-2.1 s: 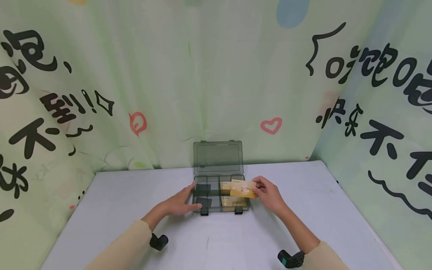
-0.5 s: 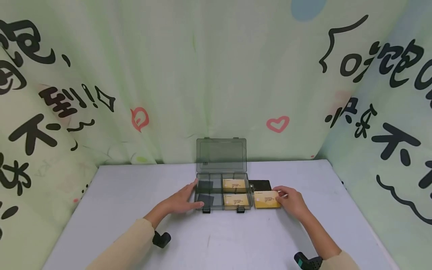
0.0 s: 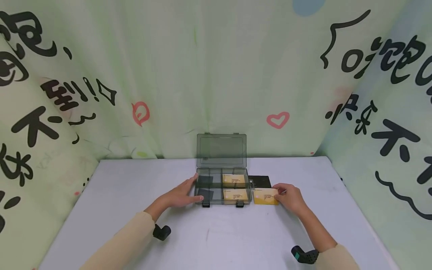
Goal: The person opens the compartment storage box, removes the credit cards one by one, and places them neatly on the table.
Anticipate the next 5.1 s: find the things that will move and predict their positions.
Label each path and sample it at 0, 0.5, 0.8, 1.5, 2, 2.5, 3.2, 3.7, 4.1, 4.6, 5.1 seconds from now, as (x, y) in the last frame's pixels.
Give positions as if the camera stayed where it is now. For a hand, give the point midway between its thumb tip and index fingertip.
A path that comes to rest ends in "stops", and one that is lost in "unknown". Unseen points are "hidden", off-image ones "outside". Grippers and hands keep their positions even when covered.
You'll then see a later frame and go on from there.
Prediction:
right hand: (278, 192) (275, 192) (274, 192) (273, 189) (267, 185) (260, 180) (252, 177) (247, 176) stops

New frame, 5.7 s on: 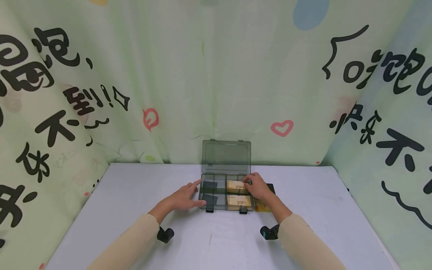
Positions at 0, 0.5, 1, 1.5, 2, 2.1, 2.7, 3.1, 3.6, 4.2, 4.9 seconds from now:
yellow credit card: (237, 186) (237, 186) (237, 186) (237, 186) (237, 186) (237, 186) (237, 185) (240, 186) (240, 186) (246, 178) (253, 179)
right hand: (249, 182) (248, 182) (249, 180) (250, 186) (248, 183) (248, 183) (248, 181) (252, 183) (253, 183) (260, 173) (264, 175)

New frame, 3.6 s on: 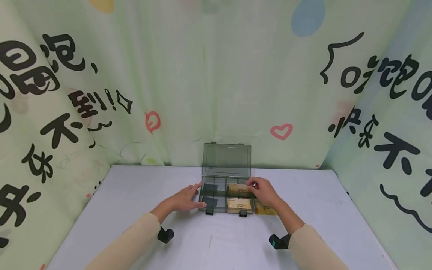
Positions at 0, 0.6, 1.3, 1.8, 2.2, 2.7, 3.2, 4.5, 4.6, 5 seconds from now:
yellow credit card: (240, 188) (246, 180) (252, 182) (257, 183) (264, 184) (272, 185) (279, 187) (287, 192) stops
right hand: (253, 186) (259, 176) (264, 178) (271, 179) (278, 179) (286, 179) (292, 182) (301, 187) stops

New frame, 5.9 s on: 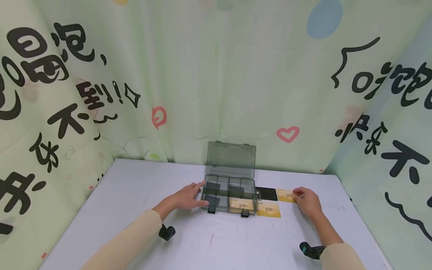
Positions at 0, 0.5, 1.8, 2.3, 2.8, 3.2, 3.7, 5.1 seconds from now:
right hand: (298, 193) (291, 188) (268, 190) (262, 193) (255, 198) (253, 200) (253, 202) (257, 197)

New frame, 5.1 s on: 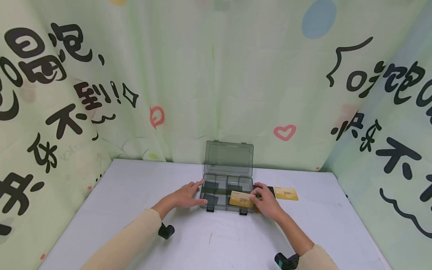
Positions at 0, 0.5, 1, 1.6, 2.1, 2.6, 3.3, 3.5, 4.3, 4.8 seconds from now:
yellow credit card: (242, 200) (246, 189) (252, 189) (258, 192) (265, 194) (271, 196) (281, 200) (284, 201) (291, 207) (290, 207)
right hand: (255, 196) (260, 187) (265, 188) (271, 189) (279, 190) (285, 191) (295, 196) (298, 197) (304, 201) (303, 201)

